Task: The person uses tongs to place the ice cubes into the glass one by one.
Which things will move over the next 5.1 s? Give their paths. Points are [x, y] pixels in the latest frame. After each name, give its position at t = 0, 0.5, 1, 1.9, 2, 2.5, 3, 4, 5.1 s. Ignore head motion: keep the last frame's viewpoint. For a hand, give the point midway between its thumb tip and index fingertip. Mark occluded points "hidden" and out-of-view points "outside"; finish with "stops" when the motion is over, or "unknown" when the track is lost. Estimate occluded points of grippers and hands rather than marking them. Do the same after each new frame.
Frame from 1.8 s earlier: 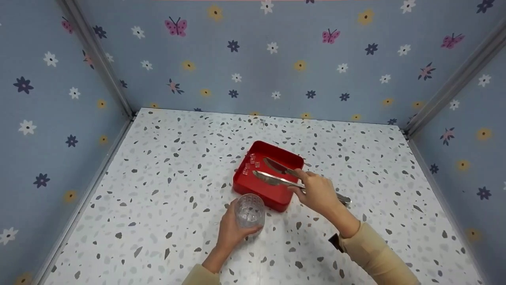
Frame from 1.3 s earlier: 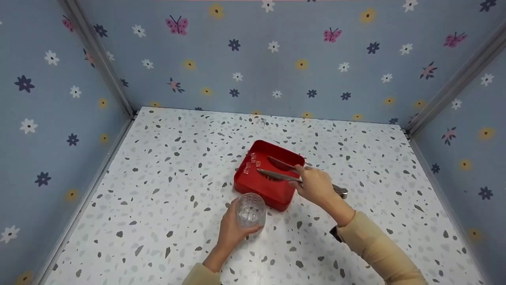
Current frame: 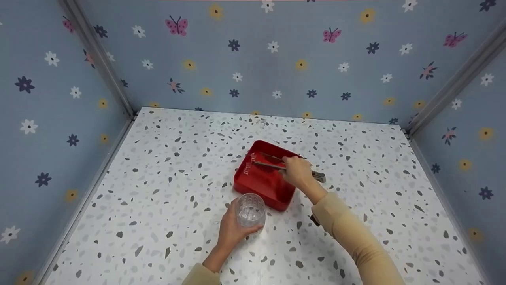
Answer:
metal tongs: [287, 166] [286, 167] [286, 168] [286, 169] [286, 168] [287, 169] [290, 170] [298, 174] [302, 187]
right hand: [277, 165] [276, 163] [274, 163] [273, 164] [273, 164] [276, 165] [279, 165] [284, 168] [286, 181]

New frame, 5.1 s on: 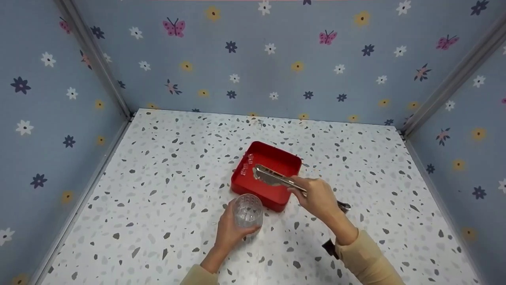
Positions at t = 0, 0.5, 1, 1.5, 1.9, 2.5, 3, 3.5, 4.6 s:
metal tongs: [299, 187] [296, 199] [295, 205] [295, 204] [296, 196] [297, 185] [292, 182] [285, 178] [276, 176]
clear ice cube: [255, 171] [251, 189] [247, 198] [247, 211] hidden hidden hidden hidden hidden
right hand: [283, 181] [279, 193] [277, 200] [277, 198] [280, 191] [283, 182] [281, 179] [274, 177] [261, 174]

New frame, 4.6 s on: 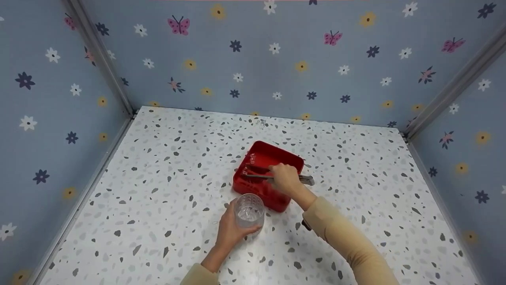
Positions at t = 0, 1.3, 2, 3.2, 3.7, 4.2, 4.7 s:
metal tongs: [278, 176] [277, 176] [278, 177] [289, 175] [295, 174] [298, 179] [300, 191]
clear ice cube: [245, 172] [245, 172] [246, 172] [253, 165] [255, 161] [254, 164] [252, 178]
right hand: [263, 174] [262, 173] [262, 174] [276, 172] [282, 170] [284, 176] [283, 186]

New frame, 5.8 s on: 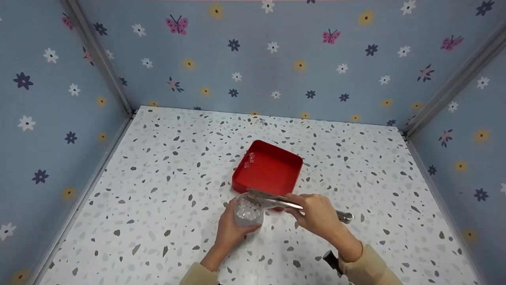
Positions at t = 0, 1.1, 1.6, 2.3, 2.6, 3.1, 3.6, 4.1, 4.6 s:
metal tongs: [297, 205] [299, 196] [298, 190] [290, 184] [287, 181] [282, 177] [280, 175] [278, 173] [277, 170]
right hand: [279, 200] [282, 189] [283, 186] [278, 180] [276, 178] [270, 175] [268, 173] [267, 172] [265, 168]

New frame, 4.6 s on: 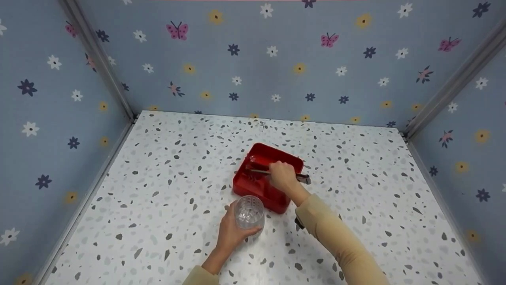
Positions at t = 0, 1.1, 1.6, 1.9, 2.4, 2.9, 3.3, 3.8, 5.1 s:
metal tongs: [277, 173] [278, 173] [280, 174] [282, 174] [290, 174] [299, 173] [305, 175] [307, 184] [301, 207]
clear ice cube: [248, 168] [248, 168] [250, 168] [252, 166] [257, 162] [262, 159] [264, 159] [262, 166] [251, 201]
right hand: [266, 171] [265, 171] [268, 172] [271, 172] [279, 171] [287, 169] [291, 171] [292, 179] [284, 202]

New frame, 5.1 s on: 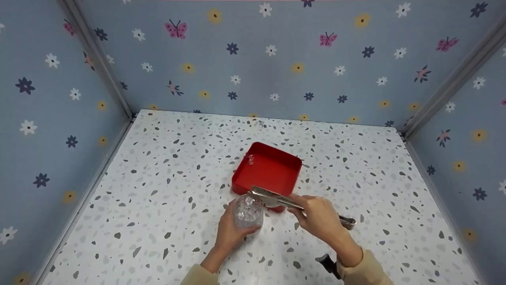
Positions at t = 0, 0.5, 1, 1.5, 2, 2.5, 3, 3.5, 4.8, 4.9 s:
metal tongs: [300, 206] [300, 205] [300, 196] [298, 187] [293, 179] [289, 174] [286, 170] [284, 169] [281, 167] [280, 167]
clear ice cube: [250, 199] [248, 214] hidden hidden hidden hidden hidden hidden hidden hidden
right hand: [282, 200] [282, 198] [284, 190] [283, 182] [281, 175] [278, 171] [275, 168] [272, 168] [268, 165] [268, 165]

